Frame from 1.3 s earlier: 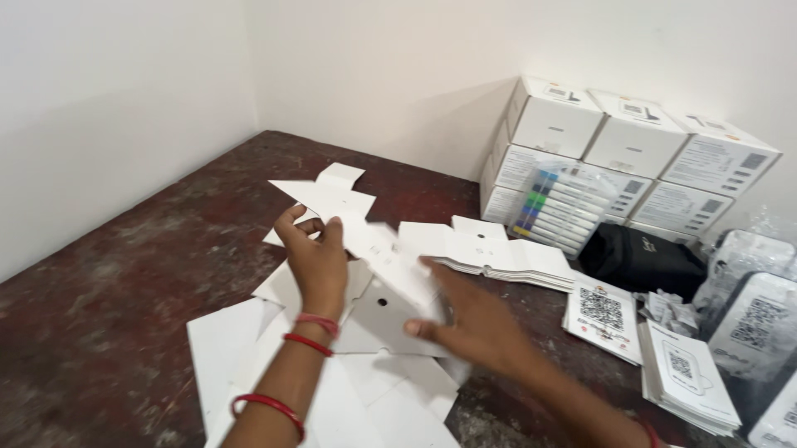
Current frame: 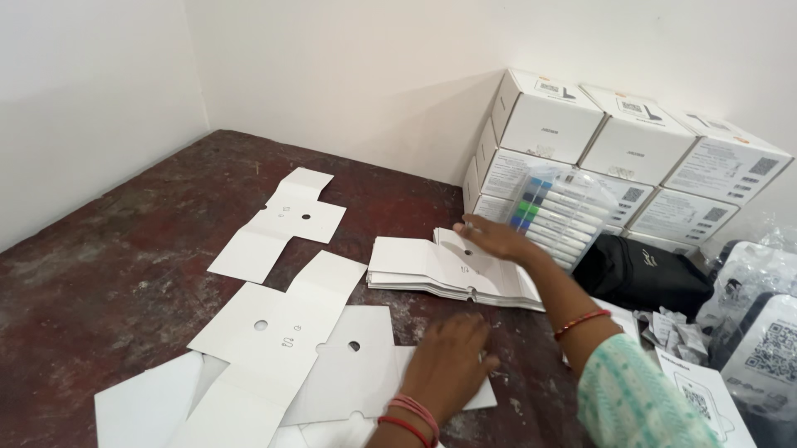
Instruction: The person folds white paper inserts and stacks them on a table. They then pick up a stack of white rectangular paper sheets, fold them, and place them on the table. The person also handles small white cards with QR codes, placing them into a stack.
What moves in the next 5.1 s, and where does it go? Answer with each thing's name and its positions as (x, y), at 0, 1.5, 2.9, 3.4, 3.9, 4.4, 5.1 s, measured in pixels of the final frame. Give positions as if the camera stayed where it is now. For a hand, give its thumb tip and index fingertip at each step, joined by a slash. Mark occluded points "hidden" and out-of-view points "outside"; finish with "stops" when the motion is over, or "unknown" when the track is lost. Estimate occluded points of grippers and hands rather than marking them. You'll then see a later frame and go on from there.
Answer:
white die-cut paper insert: (284, 336) (286, 335) (475, 263) (467, 270) (466, 270) (476, 277) (476, 277)
white die-cut paper insert: (352, 377) (352, 377) (352, 377) (352, 377) (352, 377) (378, 391) (383, 362)
left hand: (497, 361)/(484, 326) (389, 298)/(366, 268) (446, 328)/(432, 288) (446, 327)/(427, 285) (444, 321)/(428, 287) (395, 304)/(385, 298) (373, 299)/(351, 286)
right hand: (459, 229)/(470, 218) (405, 271)/(408, 251) (539, 259)/(539, 268) (567, 281)/(575, 270) (499, 266)/(507, 247) (412, 392)/(407, 326) (413, 337)/(423, 328)

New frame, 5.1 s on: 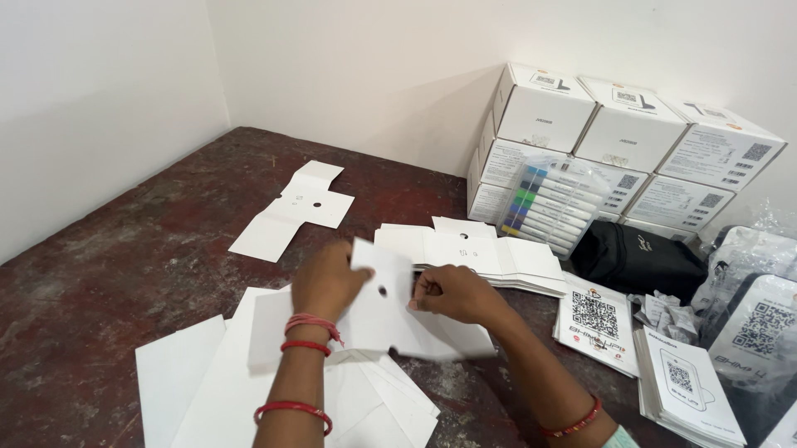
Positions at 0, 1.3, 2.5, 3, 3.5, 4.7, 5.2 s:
white die-cut paper insert: (376, 320) (470, 240) (462, 254) (462, 254) (462, 254) hidden hidden
white die-cut paper insert: (295, 204) (295, 204) (295, 204) (295, 204) (294, 209) (462, 250) (455, 250)
left hand: (372, 273)/(353, 262) (436, 288)/(424, 263) (344, 303)/(327, 260) (305, 263)/(262, 230) (304, 250)/(246, 215) (458, 273)/(438, 264) (454, 273)/(443, 267)
right hand: (409, 309)/(419, 301) (512, 246)/(515, 242) (386, 330)/(396, 325) (348, 354)/(371, 343) (349, 349)/(368, 345) (549, 241)/(571, 219) (466, 277)/(462, 259)

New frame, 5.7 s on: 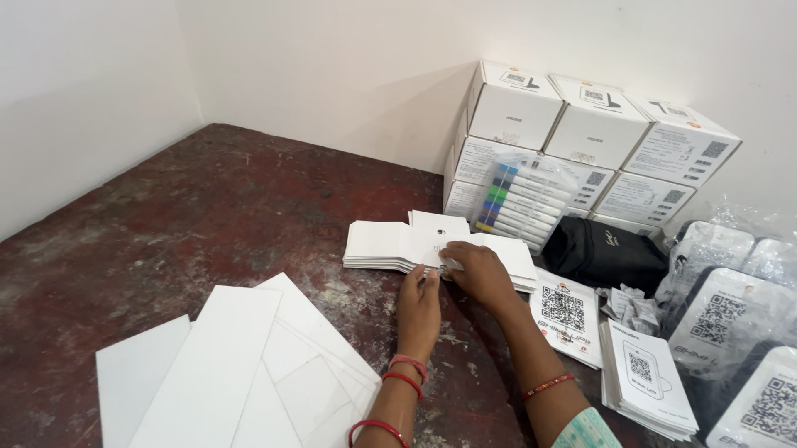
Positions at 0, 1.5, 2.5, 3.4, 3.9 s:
white die-cut paper insert: (432, 246) (445, 258) stops
white rectangular paper sheet: (212, 370) (321, 317) (502, 445) outside outside
white rectangular paper sheet: (133, 382) (133, 382) (133, 382) outside (194, 437)
left hand: (433, 272)/(423, 266) (390, 273)/(334, 201) (463, 349)/(445, 310) (202, 339)/(172, 312) (201, 322)/(174, 310)
right hand: (448, 273)/(444, 254) (402, 246)/(399, 227) (480, 340)/(483, 314) outside/(235, 442) outside/(248, 437)

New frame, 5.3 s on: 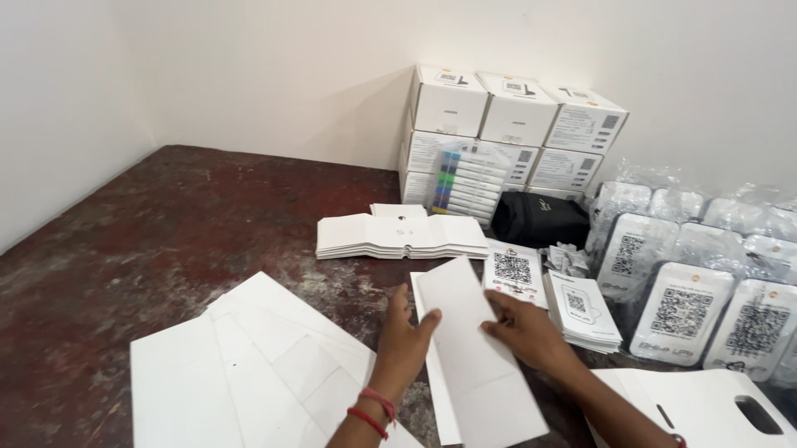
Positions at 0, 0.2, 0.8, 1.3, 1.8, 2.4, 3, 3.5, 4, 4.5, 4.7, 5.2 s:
white rectangular paper sheet: (479, 352) (464, 353) (459, 352) (455, 351) (456, 348) (454, 343) (454, 343) (454, 343) hidden hidden hidden hidden
white rectangular paper sheet: (305, 398) (305, 398) (305, 398) (305, 398) (305, 398) (305, 398) (347, 399) (413, 319) (460, 346) (468, 344) (465, 343) (460, 345)
left hand: (437, 312)/(403, 284) (451, 333)/(419, 301) (440, 326)/(411, 299) (442, 328)/(426, 305) (443, 327)/(434, 311) (403, 301)/(398, 292) (368, 289)/(366, 282) (369, 281)/(358, 264) (434, 323)/(421, 318) (440, 329)/(418, 315) (436, 325)/(416, 304) (433, 325)/(413, 314)
right hand: (478, 324)/(483, 288) (480, 334)/(485, 305) (469, 381)/(468, 337) (482, 440)/(469, 343) (474, 432)/(468, 339) (424, 433)/(411, 387) outside (448, 388)/(432, 335) (461, 381)/(467, 332) (475, 356)/(488, 328) (471, 354)/(481, 329) (467, 360)/(477, 338)

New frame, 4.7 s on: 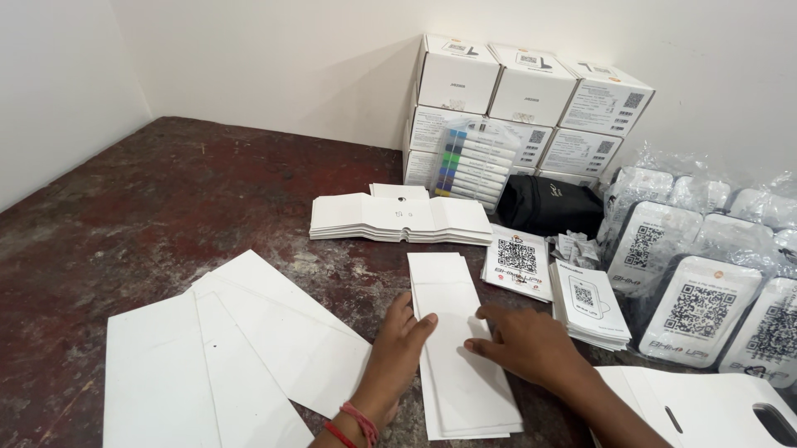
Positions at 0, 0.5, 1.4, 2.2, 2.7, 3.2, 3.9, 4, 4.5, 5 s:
white rectangular paper sheet: (461, 342) (454, 345) (408, 379) (408, 379) (408, 379) (408, 379) hidden hidden hidden hidden
white rectangular paper sheet: (247, 382) (247, 382) (231, 385) (287, 348) (319, 352) (393, 273) (457, 342) (454, 336) (463, 347) (459, 347)
left hand: (434, 315)/(415, 292) (431, 315)/(411, 303) (326, 296)/(316, 292) (294, 299)/(269, 277) (330, 286)/(311, 267) (381, 292)/(389, 281) (423, 344)/(414, 314) (428, 340)/(414, 309) (436, 349)/(428, 327) (445, 359)/(439, 326)
right hand: (470, 347)/(483, 320) (466, 353)/(478, 330) outside/(348, 435) (322, 394)/(346, 346) (352, 357)/(372, 309) (440, 266)/(435, 248) (483, 296)/(481, 299) (481, 300)/(479, 299) (478, 308)/(479, 308) (479, 320)/(478, 301)

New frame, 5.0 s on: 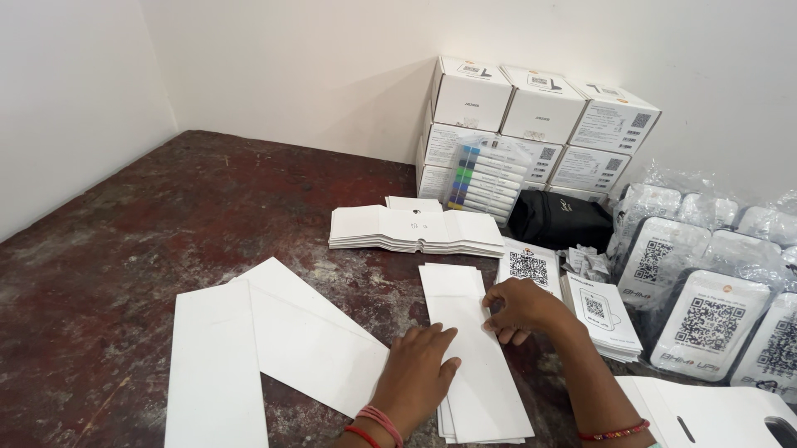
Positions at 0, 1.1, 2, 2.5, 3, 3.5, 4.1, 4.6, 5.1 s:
white rectangular paper sheet: (215, 367) (215, 367) (276, 371) (285, 360) (296, 352) (391, 334) (466, 342) (469, 349) (469, 350)
white rectangular paper sheet: (311, 342) (311, 342) (314, 356) (242, 331) (275, 337) stops
left hand: (457, 364)/(450, 332) (321, 292)/(306, 261) (267, 302)/(233, 259) (340, 320)/(309, 302) (313, 296)/(303, 297) (348, 278)/(355, 277) (429, 330)/(423, 306) (438, 333)/(431, 311) (440, 337)/(433, 316)
right hand: (489, 327)/(488, 309) (404, 339)/(402, 315) (348, 407)/(356, 369) (339, 406)/(350, 355) (340, 396)/(349, 347) (406, 294)/(412, 260) (491, 282)/(493, 259) (476, 311)/(479, 280) (474, 326)/(472, 284)

